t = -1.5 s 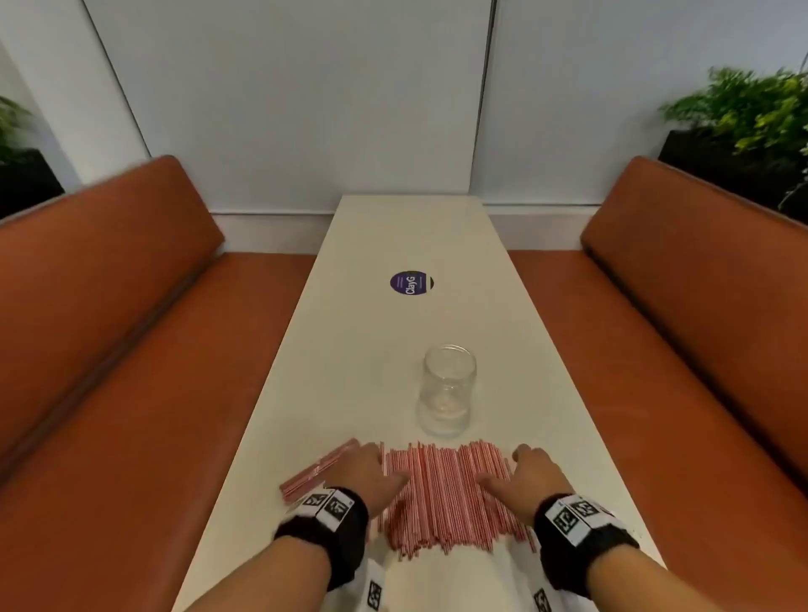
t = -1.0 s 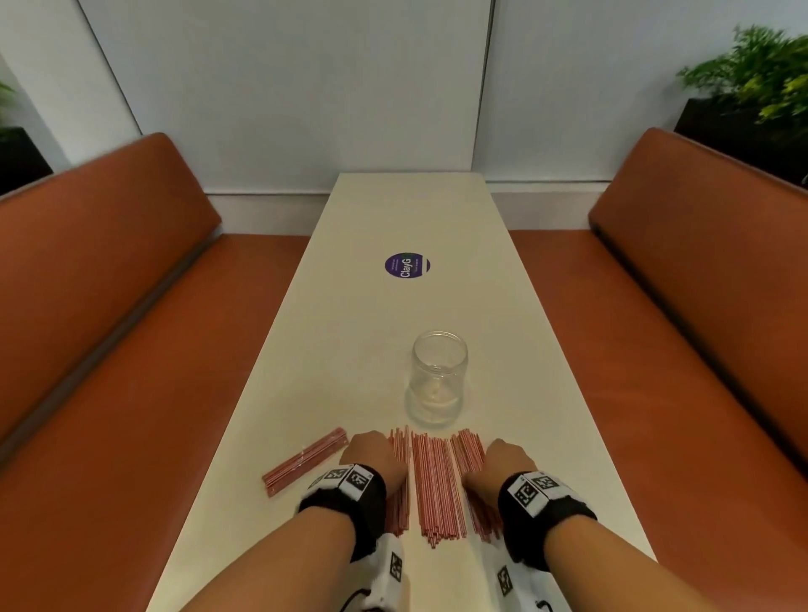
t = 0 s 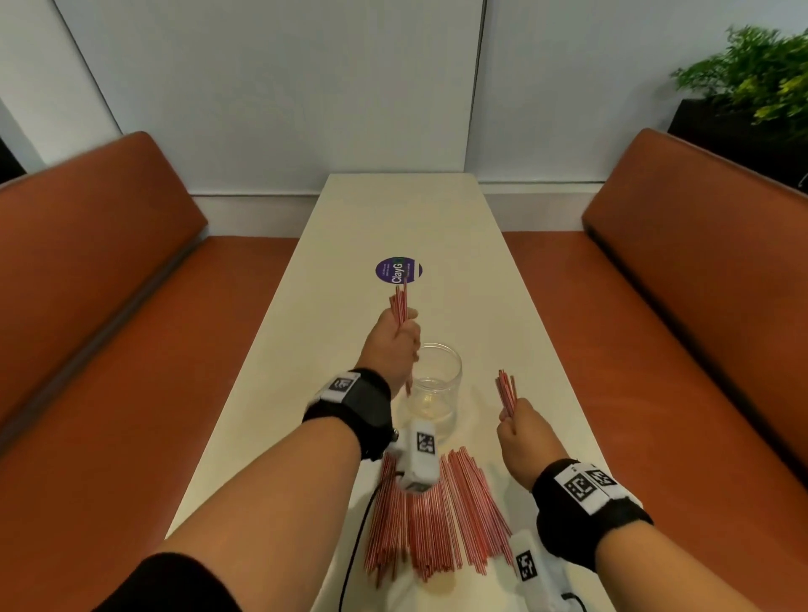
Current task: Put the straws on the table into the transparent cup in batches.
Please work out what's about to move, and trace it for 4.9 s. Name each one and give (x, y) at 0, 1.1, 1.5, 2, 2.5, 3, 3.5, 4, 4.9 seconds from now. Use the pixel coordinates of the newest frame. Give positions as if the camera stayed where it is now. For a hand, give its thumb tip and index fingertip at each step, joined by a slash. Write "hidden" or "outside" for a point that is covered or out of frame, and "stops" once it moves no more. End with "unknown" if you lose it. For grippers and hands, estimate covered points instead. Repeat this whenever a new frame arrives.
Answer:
bunch of red straws: (403, 336) (425, 368) (425, 368) hidden hidden hidden hidden hidden hidden
bunch of red straws: (511, 410) (484, 327) (443, 334) hidden hidden hidden hidden hidden hidden
bunch of red straws: hidden hidden hidden hidden hidden (396, 490) (379, 442) (410, 313) hidden
bunch of red straws: hidden hidden hidden hidden hidden (467, 494) (484, 460) (499, 407) (493, 350)
left hand: (407, 323)/(420, 319) (440, 395)/(405, 336) (441, 389)/(424, 345) (420, 398)/(392, 356) (430, 479)/(384, 484) (406, 483)/(386, 486) (382, 437)/(383, 440) (414, 298)/(421, 306) (444, 395)/(418, 351)
right hand: (507, 419)/(502, 424) (470, 308)/(466, 322) (429, 321)/(425, 330) (424, 318)/(429, 307) (435, 496)/(484, 461) (457, 493)/(475, 476) (480, 460)/(482, 460) (492, 409)/(490, 419) (477, 336)/(471, 346)

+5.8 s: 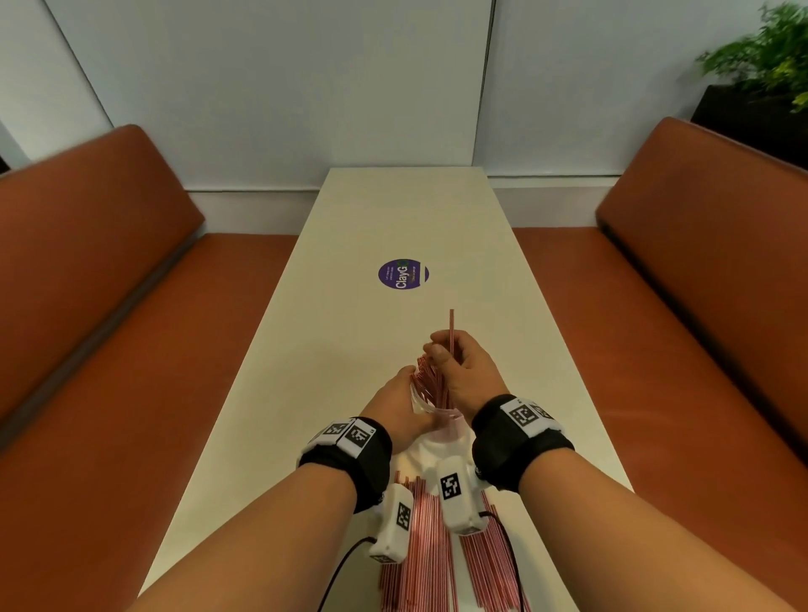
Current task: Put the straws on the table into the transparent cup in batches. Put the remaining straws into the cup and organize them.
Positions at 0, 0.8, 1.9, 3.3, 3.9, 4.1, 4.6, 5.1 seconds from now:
bunch of red straws: hidden hidden (389, 492) (444, 366) hidden hidden hidden hidden
bunch of red straws: hidden hidden (483, 502) (530, 436) (513, 386) (482, 336) (441, 382) hidden
left hand: (449, 416)/(428, 374) (446, 522)/(397, 535) (392, 495)/(390, 506) (459, 328)/(460, 369) (447, 419)/(401, 357) (446, 412)/(421, 369) (448, 409)/(425, 371) (411, 456)/(385, 415)
right hand: (432, 344)/(429, 338) (438, 543)/(500, 506) (487, 515)/(490, 509) (507, 415)/(507, 442) (492, 364)/(494, 386) (466, 325)/(463, 344) (435, 348)/(432, 354) (458, 391)/(465, 376)

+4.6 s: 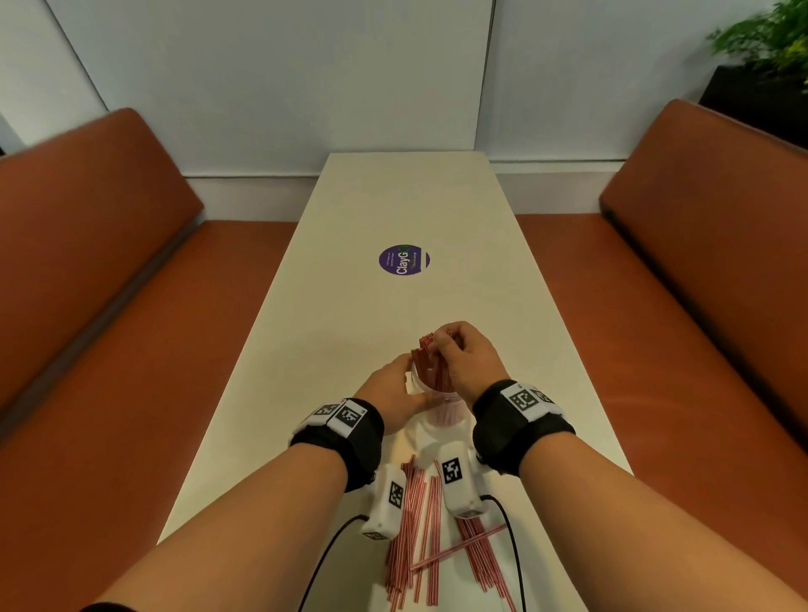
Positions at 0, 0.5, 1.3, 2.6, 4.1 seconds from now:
bunch of red straws: (405, 535) (405, 535) (407, 532) (400, 466) hidden
bunch of red straws: (476, 540) (476, 540) (472, 543) (474, 486) (519, 404)
left hand: (448, 393)/(426, 356) (412, 439)/(386, 399) (411, 482)/(385, 463) (402, 472)/(395, 467) (421, 320)/(420, 306)
right hand: (436, 332)/(433, 338) (459, 375)/(466, 360) (463, 520)/(459, 520) (481, 494)/(486, 487) (503, 387)/(495, 402)

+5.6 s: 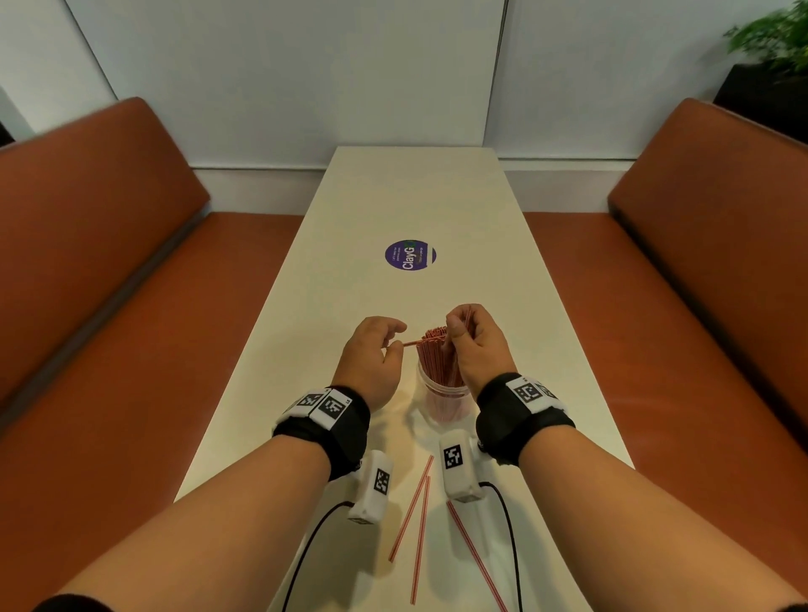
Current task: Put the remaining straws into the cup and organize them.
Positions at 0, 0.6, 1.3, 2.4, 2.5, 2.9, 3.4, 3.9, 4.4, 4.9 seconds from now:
pair of red straws: (417, 524) (417, 524) (417, 524) (419, 472) (421, 472) (431, 474) (438, 469) (438, 464) (444, 464) (406, 353)
single red straw: (477, 556) (477, 556) (477, 556) (476, 501) (476, 499) (476, 488) (480, 479) (490, 500) (453, 479) (405, 362)
left hand: (394, 339)/(403, 323) (391, 337)/(409, 328) (393, 335)/(402, 324) (400, 476)/(393, 476) (399, 477)/(396, 473) (408, 477)/(405, 473) (419, 481)/(412, 474) (430, 477)/(425, 471) (451, 446)/(458, 454) (407, 353)/(414, 361)
right hand: (452, 315)/(446, 322) (456, 294)/(452, 291) (469, 314)/(463, 311) (504, 502)/(496, 501) (497, 500)/(496, 501) (497, 490)/(493, 494) (494, 477)/(493, 477) (489, 468)/(486, 478) (459, 446)/(456, 451) (468, 416)/(487, 396)

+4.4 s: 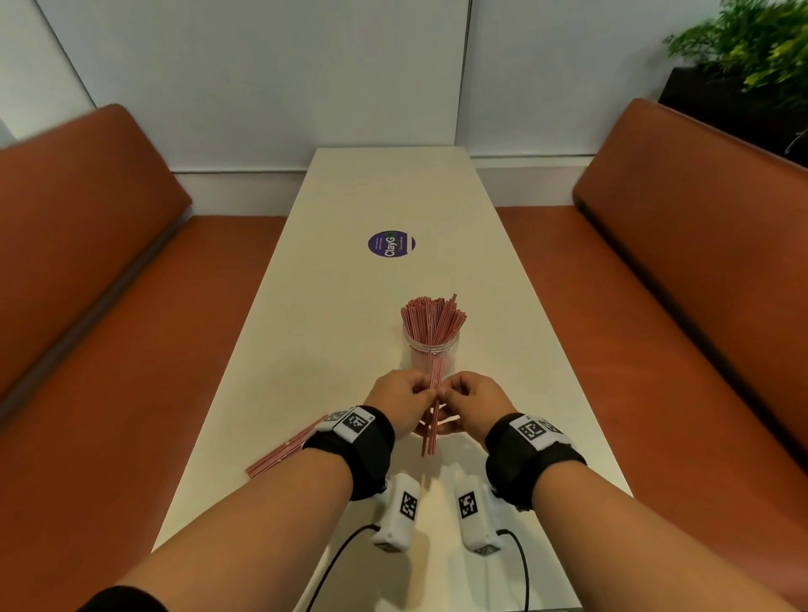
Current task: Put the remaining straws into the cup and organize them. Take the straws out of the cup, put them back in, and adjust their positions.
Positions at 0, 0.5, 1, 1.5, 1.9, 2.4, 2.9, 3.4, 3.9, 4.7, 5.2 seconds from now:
pair of red straws: (429, 410) (392, 315) (421, 313) hidden hidden hidden hidden hidden hidden hidden hidden
single red straw: (436, 410) (392, 314) (421, 310) hidden hidden hidden hidden hidden hidden hidden hidden
pack of red straws: (284, 449) (284, 449) (284, 449) (284, 449) (284, 449) (320, 427) (332, 401) (414, 329) (425, 334) (415, 286) (437, 314)
clear plastic wrapper: (284, 449) hidden hidden hidden hidden (321, 429) (333, 402) (418, 337) (432, 348) (490, 323) (470, 318)
left hand: (434, 392)/(440, 399) (393, 314)/(399, 320) (418, 309)/(415, 308) (425, 313)/(428, 295) (373, 334)/(370, 333) (326, 428)/(303, 428) (347, 372)/(336, 390) (429, 301)/(451, 325) (435, 306)/(456, 333) (411, 250)/(426, 272) (439, 281)/(445, 272)
right hand: (441, 391)/(438, 396) (447, 367)/(463, 352) (426, 354)/(470, 314) (424, 316)/(438, 279) (402, 342)/(420, 293) (400, 345)/(419, 292) (408, 322)/(433, 297) (405, 356)/(409, 362) (414, 337)/(428, 378) (467, 324)/(472, 333) (452, 326)/(457, 324)

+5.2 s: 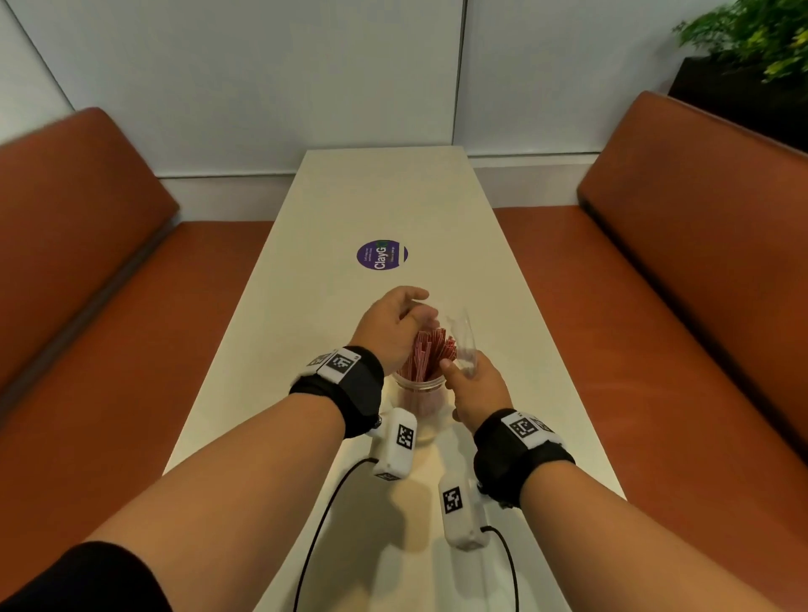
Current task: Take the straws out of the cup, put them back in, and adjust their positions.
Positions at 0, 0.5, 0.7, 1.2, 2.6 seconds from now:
clear plastic wrapper: (463, 348) (466, 350) (464, 350) (440, 335) (368, 407)
left hand: (426, 309)/(433, 299) (453, 350)/(447, 320) (451, 351)/(452, 322) (438, 300)/(448, 323) (379, 420)/(361, 437)
right hand: (443, 358)/(449, 354) (450, 364)/(448, 355) (449, 360)/(449, 354) (412, 379)/(404, 372) (401, 389)/(437, 348)

